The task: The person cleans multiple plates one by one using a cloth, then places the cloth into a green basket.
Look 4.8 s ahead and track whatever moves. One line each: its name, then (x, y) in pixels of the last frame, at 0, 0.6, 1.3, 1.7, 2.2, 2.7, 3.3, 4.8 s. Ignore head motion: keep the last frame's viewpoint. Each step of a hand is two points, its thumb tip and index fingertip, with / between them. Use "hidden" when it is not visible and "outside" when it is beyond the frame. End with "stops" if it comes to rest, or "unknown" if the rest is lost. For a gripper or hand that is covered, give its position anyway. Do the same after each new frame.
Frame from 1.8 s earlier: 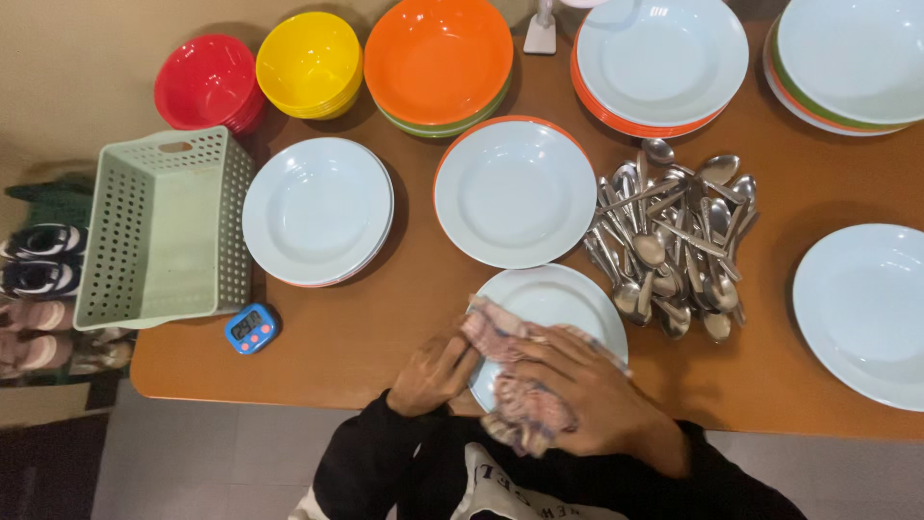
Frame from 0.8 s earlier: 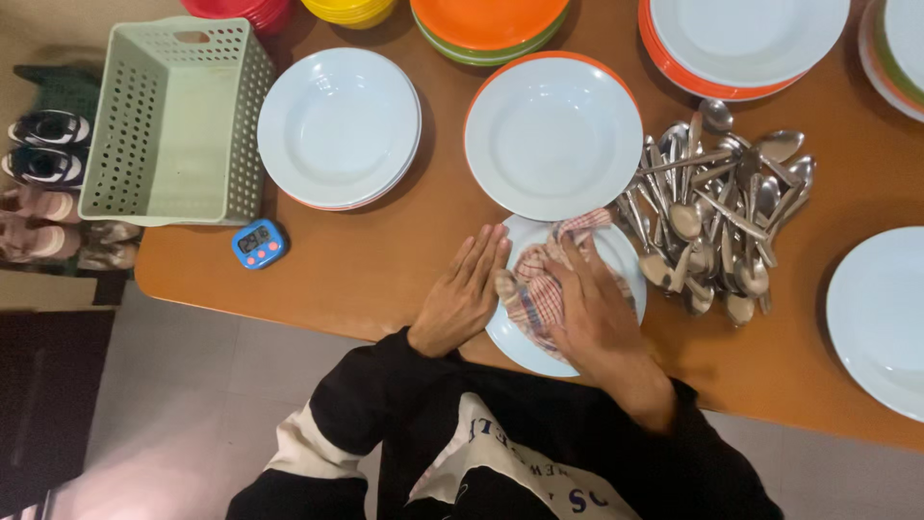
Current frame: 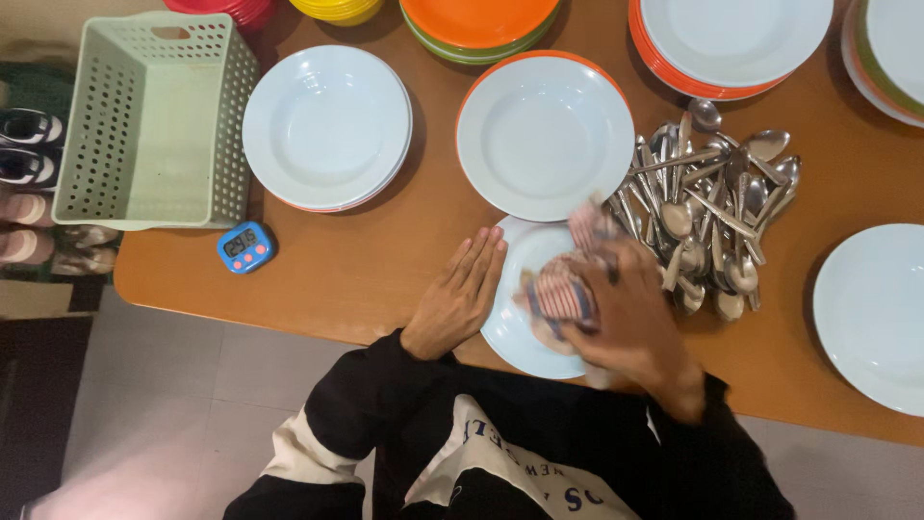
light blue plate: (557, 296) (556, 305) (566, 344) (562, 260) (596, 283) (554, 255) (546, 257) (541, 256)
checkered cloth: (569, 289) (606, 312) (671, 313) (679, 288) (636, 257) (639, 286) (610, 316) (620, 308)
left hand: (483, 278)/(495, 238) (483, 289)/(497, 251) (503, 311)/(490, 257) (516, 299)/(520, 282) (508, 287)/(523, 265) (454, 263)/(485, 251) (450, 259)/(476, 238) (440, 261)/(468, 243)
right hand: (557, 329)/(562, 255) (592, 338)/(605, 266) (635, 368)/(652, 317) (658, 282)/(698, 237) (622, 265)/(713, 203) (602, 333)/(605, 254) (595, 353)/(599, 280) (600, 339)/(619, 272)

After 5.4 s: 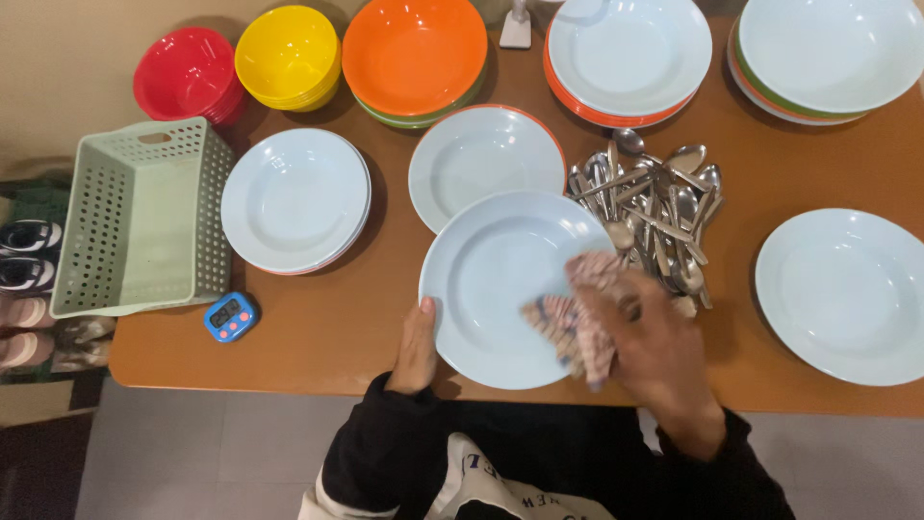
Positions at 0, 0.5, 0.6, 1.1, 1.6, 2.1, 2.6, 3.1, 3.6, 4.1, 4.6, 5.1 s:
light blue plate: (518, 290) (521, 289) (534, 297) (562, 301) (580, 304) (568, 304) (557, 289) (541, 286) (557, 294) (572, 295) (559, 300) (554, 304)
checkered cloth: (580, 318) (583, 323) (591, 323) (620, 328) (552, 317) (599, 263) (606, 300) (589, 306) (589, 270) (595, 226) (640, 253) (584, 364)
left hand: (427, 297)/(457, 281) (431, 290)/(458, 277) (441, 294)/(469, 283) (469, 295)/(479, 272) (485, 294)/(485, 281) (472, 296)/(473, 289) (461, 284)/(464, 273) (442, 286)/(447, 270) (460, 284)/(460, 278) (471, 289)/(474, 282) (462, 292)/(465, 285) (459, 291)/(461, 280)
right hand: (572, 365)/(571, 293) (568, 354)/(566, 292) (574, 356)/(578, 288) (611, 331)/(621, 273) (557, 365)/(539, 277) (604, 299)/(627, 226) (590, 380)/(569, 289) (592, 353)/(555, 292) (600, 358)/(551, 281) (591, 272)/(587, 204) (618, 314)/(586, 255) (589, 411)/(545, 361)

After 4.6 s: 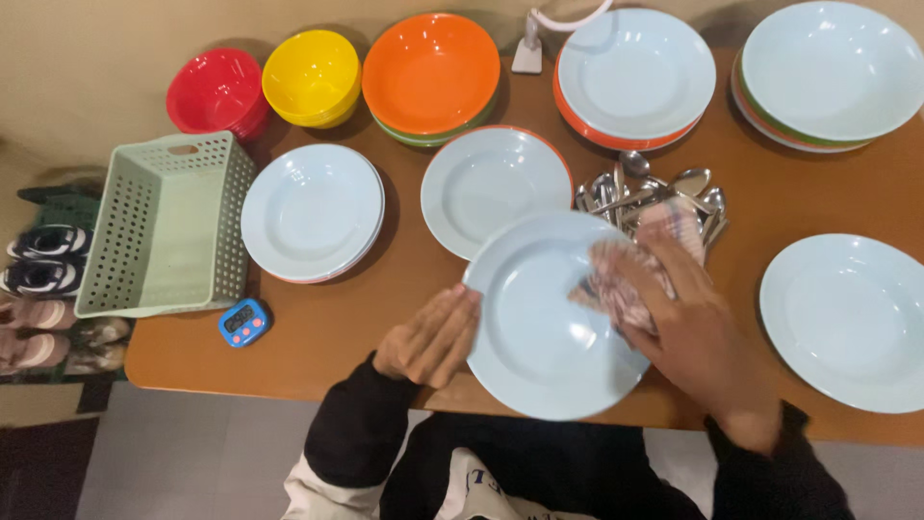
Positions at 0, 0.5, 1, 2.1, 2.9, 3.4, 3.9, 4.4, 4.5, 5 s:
light blue plate: (560, 315) (556, 318) (551, 337) (558, 313) (544, 305) (575, 324) (545, 327) (580, 363) (592, 366) (575, 317)
checkered cloth: (638, 270) (585, 378) (654, 349) (676, 309) (590, 358) (551, 291) (629, 351) (589, 297) (557, 306) (566, 370)
left hand: (467, 306)/(470, 299) (464, 304)/(467, 294) (461, 312)/(462, 303) (478, 307)/(482, 289) (460, 285)/(458, 275) (495, 296)/(498, 286) (479, 296)/(466, 276) (498, 316)/(503, 303) (515, 326)/(519, 317) (496, 296)/(499, 283)
right hand: (618, 330)/(586, 272) (590, 425)/(547, 373) (642, 372)/(634, 327) (666, 293)/(664, 269) (560, 387)/(555, 360) (549, 321)/(550, 258) (604, 373)/(618, 350) (590, 305)/(588, 248) (555, 324)/(550, 255) (571, 417)/(532, 388)

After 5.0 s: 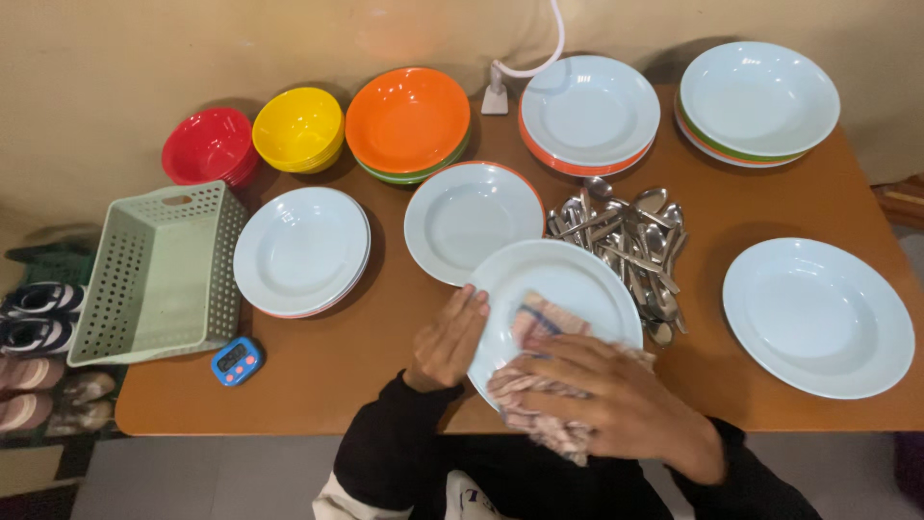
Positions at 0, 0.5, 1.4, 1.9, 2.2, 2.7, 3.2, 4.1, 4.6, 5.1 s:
checkered cloth: (549, 383) (514, 328) (621, 279) (620, 283) (625, 284) (633, 288) (633, 286) (560, 292) (587, 297) (580, 275)
right hand: (556, 430)/(517, 400) (514, 351)/(495, 297) (610, 284)/(621, 234) (610, 293)/(620, 248) (614, 293)/(627, 251) (619, 292)/(637, 253) (622, 294)/(637, 253) (555, 316)/(547, 258) (588, 328)/(611, 257) (587, 289)/(596, 233)

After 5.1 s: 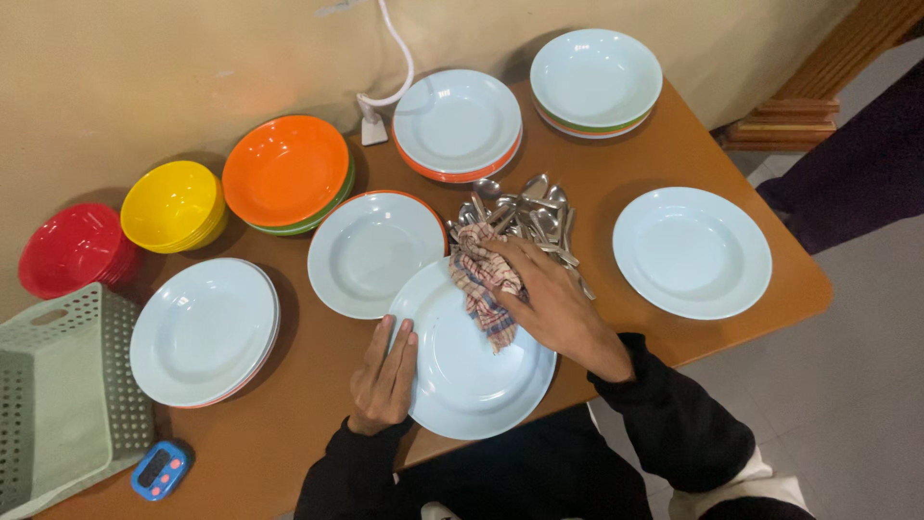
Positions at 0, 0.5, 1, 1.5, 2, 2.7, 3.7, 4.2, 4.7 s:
light blue plate: (471, 347) (506, 344) (460, 333) (454, 333) (466, 339) (499, 346) (462, 331) (467, 338) (459, 332)
checkered cloth: (485, 282) (458, 287) (421, 353) (490, 321) (495, 287) (430, 307) (427, 387) (517, 276) (488, 361)
left hand: (405, 343)/(409, 334) (444, 335)/(445, 331) (416, 355)/(399, 316) (388, 329)/(387, 319) (397, 333)/(401, 323) (428, 337)/(429, 327) (402, 340)/(393, 321) (393, 331)/(394, 320) (389, 332)/(388, 320)
right hand: (495, 293)/(488, 239) (467, 297)/(459, 237) (445, 402)/(402, 404) (512, 369)/(484, 336) (515, 317)/(490, 267) (449, 322)/(417, 277) (443, 444)/(406, 437) (533, 291)/(515, 247) (506, 396)/(472, 369)

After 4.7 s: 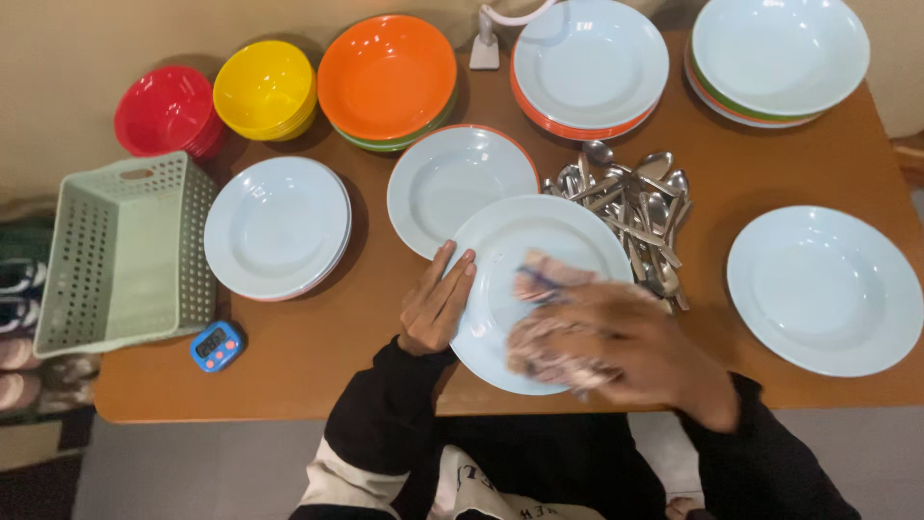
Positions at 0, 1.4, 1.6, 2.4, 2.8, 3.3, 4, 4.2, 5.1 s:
light blue plate: (539, 295) (539, 290) (542, 287) (550, 312) (547, 311) (577, 247) (576, 305) (587, 309) (588, 283)
checkered cloth: (562, 332) (522, 330) (550, 285) (579, 278) (675, 265) (686, 295) (701, 301) (631, 230) (493, 272)
left hand: (464, 274)/(467, 262) (476, 281)/(481, 267) (474, 274)/(476, 260) (484, 286)/(481, 267) (479, 280)/(467, 250) (500, 287)/(493, 269) (486, 304)/(502, 283) (498, 303)/(513, 284) (489, 302)/(494, 286)
right hand: (569, 371)/(545, 338) (521, 382)/(494, 369) (541, 342)/(524, 309) (572, 311)/(562, 275) (672, 286)/(679, 245) (659, 282)/(680, 236) (681, 304)/(688, 275) (632, 272)/(647, 210) (502, 335)/(455, 289)

